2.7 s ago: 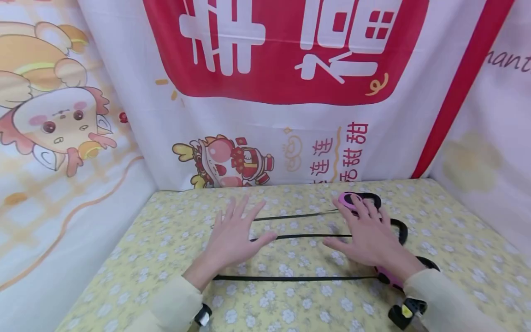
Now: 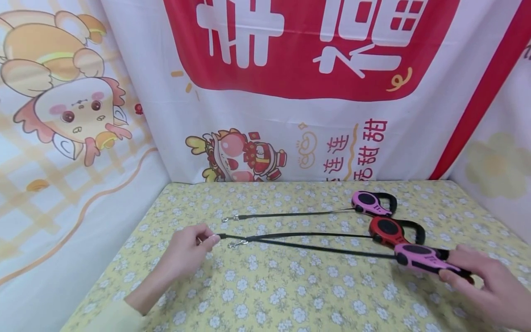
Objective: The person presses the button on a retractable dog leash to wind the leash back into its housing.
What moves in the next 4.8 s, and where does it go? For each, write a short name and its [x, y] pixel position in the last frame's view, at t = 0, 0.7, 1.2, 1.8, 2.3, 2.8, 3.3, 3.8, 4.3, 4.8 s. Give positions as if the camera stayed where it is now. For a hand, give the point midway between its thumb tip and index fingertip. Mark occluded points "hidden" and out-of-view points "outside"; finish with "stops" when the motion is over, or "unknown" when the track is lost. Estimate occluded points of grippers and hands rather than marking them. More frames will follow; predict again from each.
pink retractable dog leash: [419, 258] [400, 206] [398, 188] [397, 190] [393, 189] [390, 191] [385, 192] [382, 193] [379, 193] [377, 195]
left hand: [214, 240] [220, 201] [222, 188] [222, 187] [224, 188] [229, 188] [233, 189] [236, 191] [238, 191] [240, 192]
right hand: [435, 275] [404, 221] [400, 202] [399, 204] [395, 203] [392, 203] [388, 204] [386, 205] [383, 206] [380, 207]

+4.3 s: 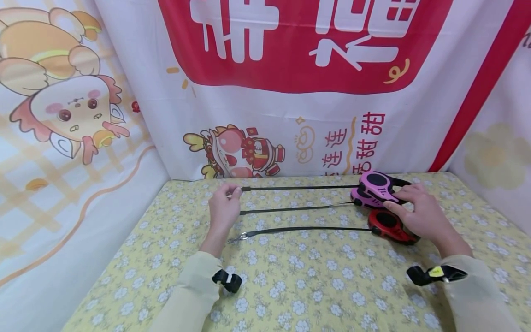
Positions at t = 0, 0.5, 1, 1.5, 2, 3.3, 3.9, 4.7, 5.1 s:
pink retractable dog leash: [377, 186] [375, 188] [373, 189] [371, 189] [369, 190] [362, 193] [359, 196] [355, 199] [354, 200]
left hand: [236, 187] [238, 188] [242, 189] [244, 190] [245, 191] [249, 194] [251, 194] stops
right hand: [382, 199] [379, 200] [377, 201] [376, 201] [374, 201] [366, 205] [362, 207] [358, 209] [357, 210]

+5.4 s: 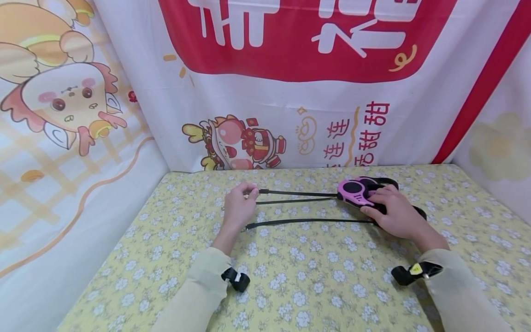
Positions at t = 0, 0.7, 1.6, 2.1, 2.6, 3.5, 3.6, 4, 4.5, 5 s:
pink retractable dog leash: [356, 193] [354, 194] [352, 195] [350, 195] [350, 196] [345, 194] [343, 193] [341, 192] [336, 192] [333, 194]
left hand: [254, 189] [255, 190] [256, 191] [258, 192] [260, 194] [261, 194] [261, 194] [264, 194] [268, 195] [271, 197]
right hand: [358, 204] [357, 205] [356, 205] [354, 206] [354, 206] [349, 203] [348, 202] [346, 202] [342, 203] [339, 205]

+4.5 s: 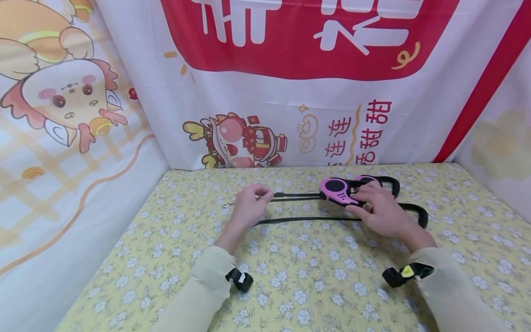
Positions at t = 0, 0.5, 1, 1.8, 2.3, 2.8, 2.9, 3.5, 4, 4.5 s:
pink retractable dog leash: [338, 191] [335, 192] [333, 193] [330, 195] [327, 195] [323, 196] [321, 196] [321, 197] [329, 192] [349, 208]
left hand: [269, 194] [272, 196] [274, 197] [282, 200] [285, 202] [287, 203] [287, 203] [288, 204] [288, 200] [312, 206]
right hand: [344, 202] [340, 204] [339, 204] [337, 205] [335, 205] [330, 206] [329, 206] [330, 207] [337, 204] [359, 225]

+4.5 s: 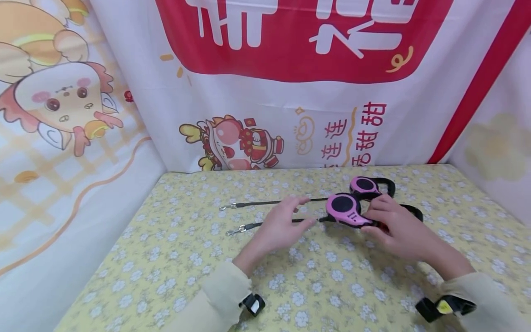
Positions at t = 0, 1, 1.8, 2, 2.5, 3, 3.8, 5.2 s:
pink retractable dog leash: [345, 209] [387, 259] stops
red retractable dog leash: [393, 217] [393, 217] [393, 217] [389, 218] [390, 218] [395, 216] [393, 174] [385, 175]
left hand: [309, 208] [342, 253] [267, 219] [255, 221] [248, 227] [246, 225] [233, 178] [232, 179]
right hand: [355, 226] [398, 284] [401, 230] [394, 228] [396, 233] [402, 227] [397, 190] [395, 192]

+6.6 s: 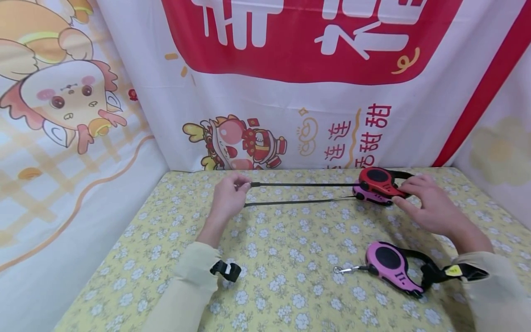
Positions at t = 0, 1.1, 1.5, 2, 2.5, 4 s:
red retractable dog leash: [379, 182] [373, 185] [371, 186] [368, 188] [366, 188] [359, 194]
left hand: [246, 182] [250, 185] [252, 186] [254, 188] [256, 189] [262, 194]
right hand: [388, 195] [382, 198] [380, 199] [377, 202] [375, 202] [368, 205]

